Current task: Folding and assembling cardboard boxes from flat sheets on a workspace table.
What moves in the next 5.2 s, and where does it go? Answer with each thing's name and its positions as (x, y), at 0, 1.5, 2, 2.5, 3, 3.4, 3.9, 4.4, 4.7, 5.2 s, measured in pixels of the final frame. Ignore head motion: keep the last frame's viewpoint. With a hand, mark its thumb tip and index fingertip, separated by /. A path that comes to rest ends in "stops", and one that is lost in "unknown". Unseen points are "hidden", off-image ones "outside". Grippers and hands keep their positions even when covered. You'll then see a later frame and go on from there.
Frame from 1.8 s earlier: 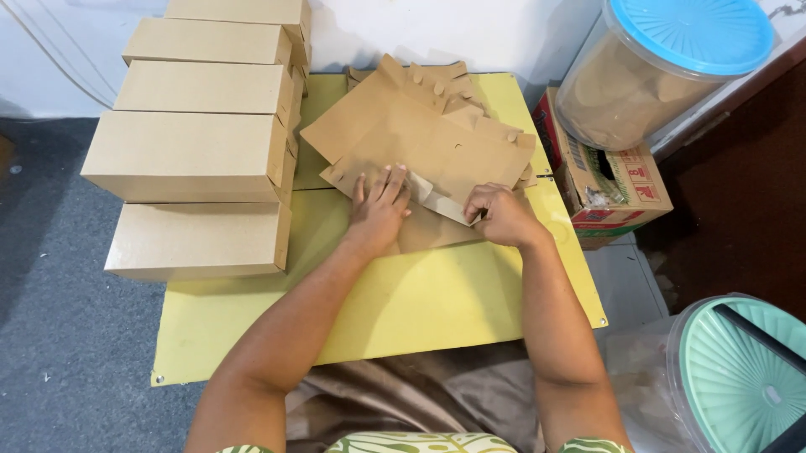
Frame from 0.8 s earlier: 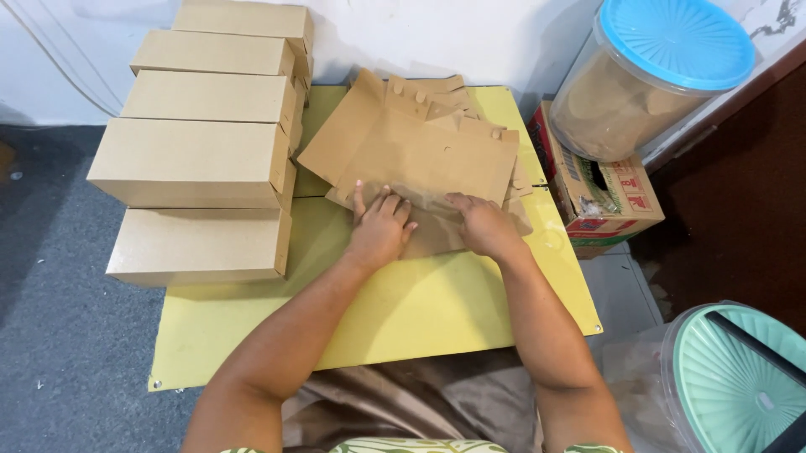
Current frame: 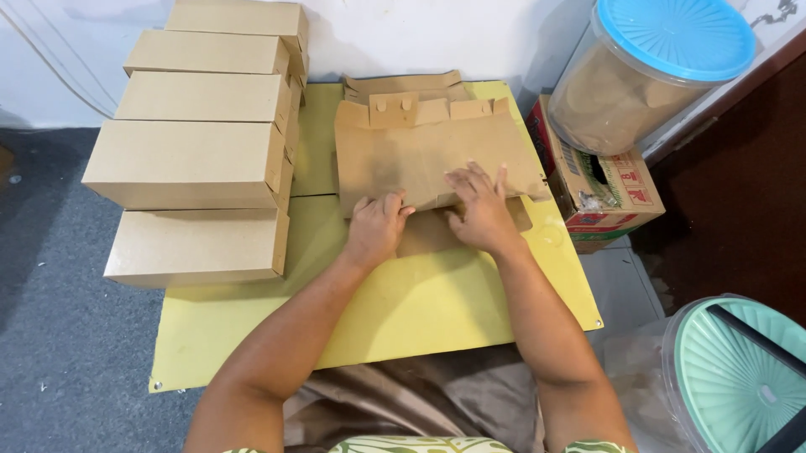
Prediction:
brown die-cut cardboard box blank: (431, 154) (433, 157) (430, 153) (414, 156) (417, 156) (426, 147) (424, 144) (418, 144) stops
left hand: (413, 211)/(401, 198) (405, 237)/(404, 211) (379, 204)/(370, 197) (433, 237)/(432, 230) (412, 226)/(416, 215) (380, 205)/(343, 152) (388, 214)/(383, 174) (383, 213)/(370, 210) (380, 214)/(367, 204) (373, 190)/(357, 194)
right hand: (449, 217)/(445, 180) (411, 210)/(432, 178) (424, 214)/(448, 171) (439, 216)/(448, 158) (452, 192)/(476, 156) (455, 209)/(493, 146) (469, 195)/(505, 144) (469, 208)/(488, 171) (479, 207)/(500, 176) (484, 200)/(492, 190)

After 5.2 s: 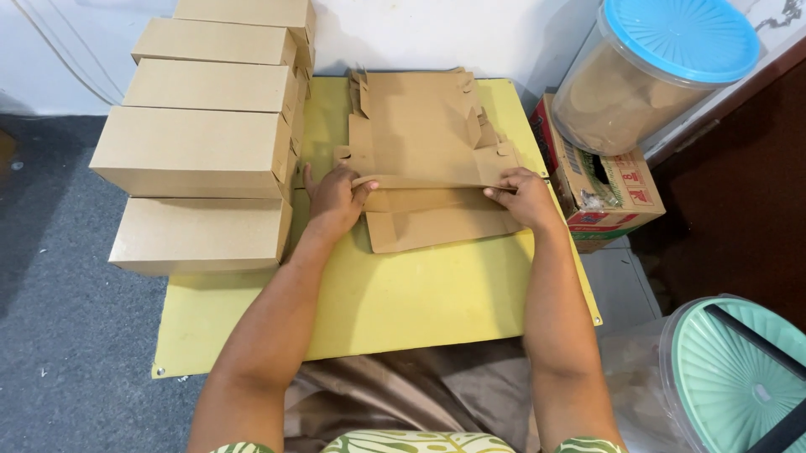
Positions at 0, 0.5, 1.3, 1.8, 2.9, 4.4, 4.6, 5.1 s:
left hand: (378, 182)/(361, 186) (366, 186)/(338, 154) (385, 192)/(369, 163) (362, 186)/(350, 149) (388, 191)/(388, 187) (427, 212)/(428, 220) (425, 207)/(426, 215) (441, 223)/(447, 221)
right hand: (487, 196)/(496, 186) (485, 186)/(516, 158) (439, 205)/(437, 177) (483, 184)/(514, 141) (453, 188)/(465, 186) (444, 207)/(443, 196) (454, 199)/(453, 193) (484, 180)/(485, 183)

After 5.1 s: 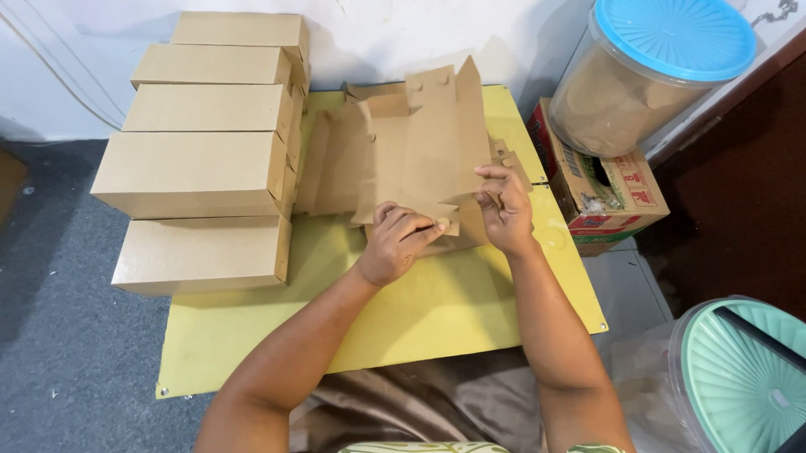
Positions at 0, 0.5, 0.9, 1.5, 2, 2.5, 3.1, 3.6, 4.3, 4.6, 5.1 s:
brown die-cut cardboard box blank: (403, 151) (397, 166) (396, 165) (397, 165) (394, 163) (393, 163) (393, 163) (387, 159) (394, 159) stops
left hand: (435, 234)/(441, 232) (436, 227)/(434, 225) (435, 226)/(433, 221) (410, 204)/(404, 197) (413, 207)/(418, 196) (416, 209)/(427, 199) (421, 215)/(430, 202) (409, 221)/(408, 199) (375, 213)/(368, 206) (375, 204)/(363, 199) (401, 213)/(402, 205)
right hand: (478, 189)/(478, 192) (447, 211)/(453, 202) (449, 229)/(443, 218) (439, 210)/(435, 210) (442, 209)/(433, 212) (443, 210)/(433, 214) (434, 208)/(428, 206) (441, 197)/(443, 195) (429, 214)/(428, 214) (438, 208)/(434, 211) (418, 219)/(419, 223)

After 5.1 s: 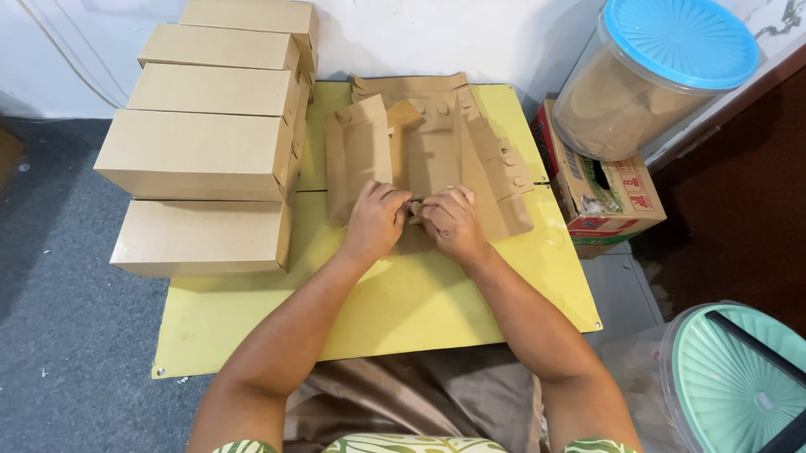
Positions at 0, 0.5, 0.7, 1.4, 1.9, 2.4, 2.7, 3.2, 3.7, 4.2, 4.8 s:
brown die-cut cardboard box blank: (405, 154) (407, 153) (407, 153) (408, 151) (406, 150) (402, 151) (402, 147) (423, 144) (425, 143) (408, 152) (414, 149)
left hand: (405, 206)/(407, 199) (401, 204)/(405, 200) (401, 203)/(405, 201) (404, 212)/(413, 206) (410, 226)/(413, 209) (407, 218)/(406, 213) (411, 213)/(407, 218) (429, 217)/(419, 226) (432, 221)/(422, 225) (388, 196)/(385, 197) (430, 232)/(419, 223)
right hand: (423, 213)/(423, 217) (422, 213)/(423, 215) (421, 214)/(424, 217) (423, 212)/(427, 217) (426, 207)/(430, 205) (423, 210)/(425, 204) (434, 221)/(424, 201) (430, 215)/(431, 211) (428, 214)/(433, 212) (475, 177)/(486, 164) (482, 170)/(500, 166)

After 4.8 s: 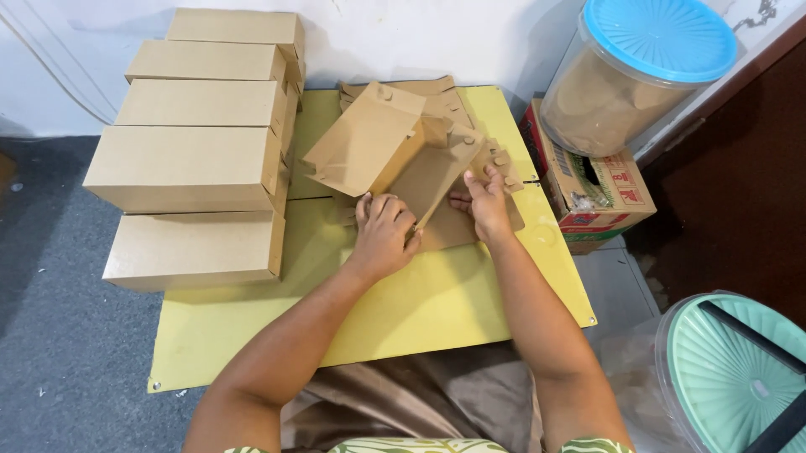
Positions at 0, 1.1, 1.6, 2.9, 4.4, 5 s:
brown die-cut cardboard box blank: (401, 154) (397, 140) (369, 148) (369, 137) (371, 138) (386, 144)
left hand: (420, 235)/(409, 226) (344, 188)/(362, 181) (394, 204)/(390, 199) (397, 204)/(383, 206) (407, 217)/(411, 203) (412, 222)/(408, 219)
right hand: (469, 172)/(488, 166) (474, 182)/(472, 176) (415, 238)/(411, 205) (439, 193)/(439, 203) (417, 205)/(417, 206) (429, 192)/(429, 199)

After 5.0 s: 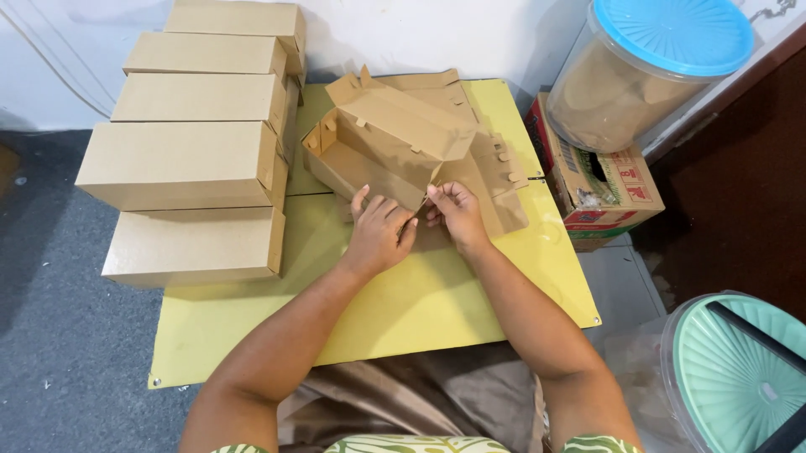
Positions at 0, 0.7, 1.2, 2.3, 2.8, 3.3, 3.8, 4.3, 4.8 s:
brown die-cut cardboard box blank: (388, 141) (366, 137) (361, 136) (372, 136) (367, 136) (370, 140) (370, 135) (415, 141) (408, 141)
left hand: (414, 221)/(410, 218) (412, 198)/(399, 179) (409, 196)/(409, 193) (411, 204)/(416, 200) (410, 206)/(415, 201) (411, 208)/(418, 201) (412, 216)/(419, 203) (393, 202)/(400, 202) (377, 207)/(384, 197)
right hand: (431, 190)/(432, 197) (412, 217)/(419, 218) (427, 202)/(433, 208) (422, 204)/(433, 210) (411, 204)/(419, 205) (412, 205)/(422, 202) (416, 200)/(427, 204) (448, 213)/(467, 166) (468, 174)/(480, 153)

